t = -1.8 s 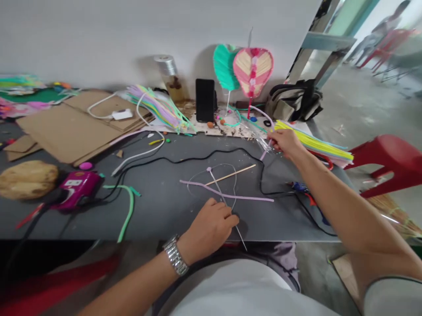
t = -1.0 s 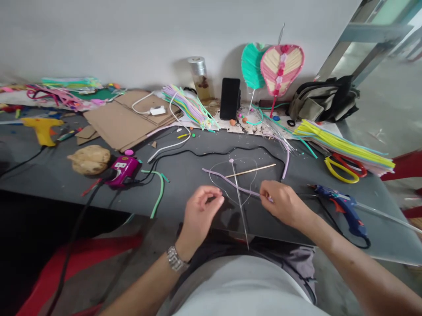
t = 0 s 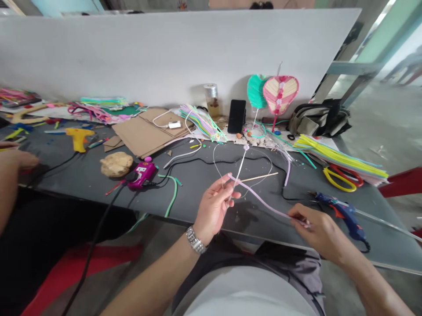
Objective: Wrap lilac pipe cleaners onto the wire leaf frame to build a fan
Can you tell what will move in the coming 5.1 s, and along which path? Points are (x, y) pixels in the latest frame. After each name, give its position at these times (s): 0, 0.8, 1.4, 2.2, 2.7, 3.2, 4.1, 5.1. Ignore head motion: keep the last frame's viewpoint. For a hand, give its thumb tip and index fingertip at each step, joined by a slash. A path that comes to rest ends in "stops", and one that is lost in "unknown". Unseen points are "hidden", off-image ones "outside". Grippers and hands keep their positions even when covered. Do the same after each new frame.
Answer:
wire leaf frame with stem: (241, 168) (201, 169) (170, 158) (219, 176) (245, 184) (254, 188) (261, 198) (262, 196)
lilac pipe cleaner: (270, 209) (293, 193) (291, 195) (284, 196) (291, 200) (278, 194) (277, 195) (282, 191)
thin wooden stick: (257, 177) (257, 177) (266, 181) (253, 183) (253, 180) stops
left hand: (235, 187)/(232, 176) (206, 185)/(201, 178) (183, 180)/(177, 172) (223, 193)/(219, 189) (251, 203)/(247, 194) (256, 208)/(253, 199) (202, 149)/(200, 164) (217, 179)/(211, 185)
right hand: (292, 221)/(288, 219) (278, 186)/(273, 191) (275, 189)/(273, 190) (264, 188)/(266, 190) (281, 194)/(273, 190) (258, 187)/(257, 189) (260, 189)/(267, 199) (261, 186)/(265, 195)

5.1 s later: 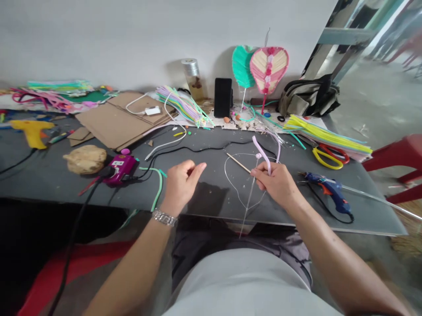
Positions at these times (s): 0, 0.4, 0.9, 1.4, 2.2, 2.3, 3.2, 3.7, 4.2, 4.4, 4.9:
wire leaf frame with stem: (252, 181) (251, 183) (250, 182) (250, 181) (242, 175) (242, 175) (239, 176) (241, 176) stops
lilac pipe cleaner: (272, 174) (270, 176) (269, 176) (267, 175) (265, 188) (265, 188) (261, 188) (263, 189) (263, 187) (263, 188) (267, 191)
left hand: (203, 167)/(198, 174) (213, 174)/(207, 182) (210, 171)/(207, 186) (214, 171)/(210, 190) (229, 168)/(225, 166) (229, 167)/(225, 165) (223, 165)/(221, 168) (222, 168)/(221, 170) (223, 168)/(220, 171) (222, 168)/(220, 172) (225, 169)/(224, 173)
right hand: (250, 171)/(255, 180) (250, 172)/(254, 180) (250, 171)/(254, 179) (249, 170)/(252, 178) (241, 178)/(246, 188) (241, 179)/(246, 188) (244, 182)/(244, 183) (247, 183)/(244, 189) (246, 184)/(242, 187) (246, 185)/(243, 191) (239, 182)/(238, 187)

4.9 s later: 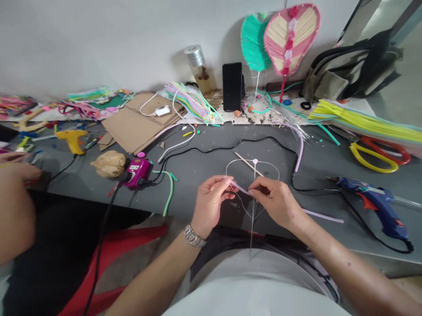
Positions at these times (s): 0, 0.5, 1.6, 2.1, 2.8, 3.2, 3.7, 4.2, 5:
wire leaf frame with stem: (255, 184) (256, 186) (265, 175) (262, 178) (259, 179) (261, 178) (260, 180) (257, 175) (255, 176)
lilac pipe cleaner: (284, 205) (286, 208) (286, 203) (285, 205) (282, 204) (282, 209) (280, 205) (283, 214) (279, 213)
left hand: (232, 178)/(232, 181) (232, 181)/(231, 186) (242, 160)/(240, 166) (239, 164)/(236, 168) (238, 164)/(236, 168) (241, 164)/(236, 167) (241, 167)/(237, 172) (236, 165)/(231, 170) (231, 163)/(230, 168)
right hand: (250, 191)/(250, 195) (252, 197)/(255, 203) (258, 184)/(260, 190) (255, 189)/(259, 192) (250, 188)/(254, 192) (251, 187)/(253, 192) (257, 186)/(262, 185) (250, 183)/(252, 183) (249, 181)/(251, 181)

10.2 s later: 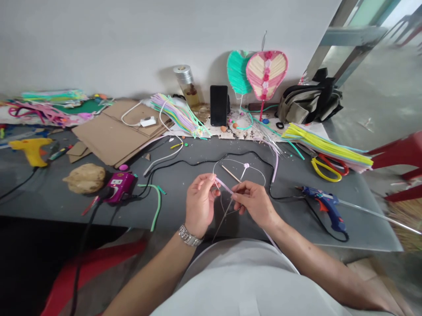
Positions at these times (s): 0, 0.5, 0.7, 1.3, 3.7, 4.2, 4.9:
wire leaf frame with stem: (237, 186) (237, 182) (237, 182) (237, 185) (265, 77) stops
lilac pipe cleaner: (258, 223) (257, 223) (256, 224) (258, 220) (279, 91) (280, 93) (282, 94)
left hand: (217, 175)/(214, 180) (217, 174)/(214, 178) (215, 175)/(214, 178) (213, 175)/(212, 178) (263, 102)/(259, 103) stops
right hand: (231, 195)/(233, 192) (231, 192)/(231, 189) (230, 194)/(232, 188) (231, 193)/(232, 188) (263, 84)/(266, 81) unknown

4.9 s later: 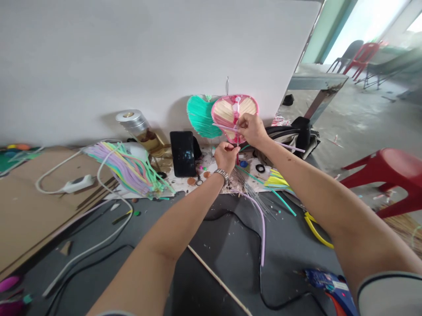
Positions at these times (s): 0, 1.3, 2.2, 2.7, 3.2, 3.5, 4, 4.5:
left hand: (239, 147)/(234, 149) (219, 121)/(217, 123) (219, 122)/(217, 123) (221, 124)/(216, 122) (214, 117)/(214, 119) (214, 113)/(213, 112) stops
right hand: (240, 131)/(238, 126) (243, 131)/(238, 126) (237, 138)/(234, 139) (239, 137)/(235, 136) (239, 132)/(236, 132) (239, 129)/(235, 130) (237, 130)/(234, 130) (241, 135)/(237, 136)

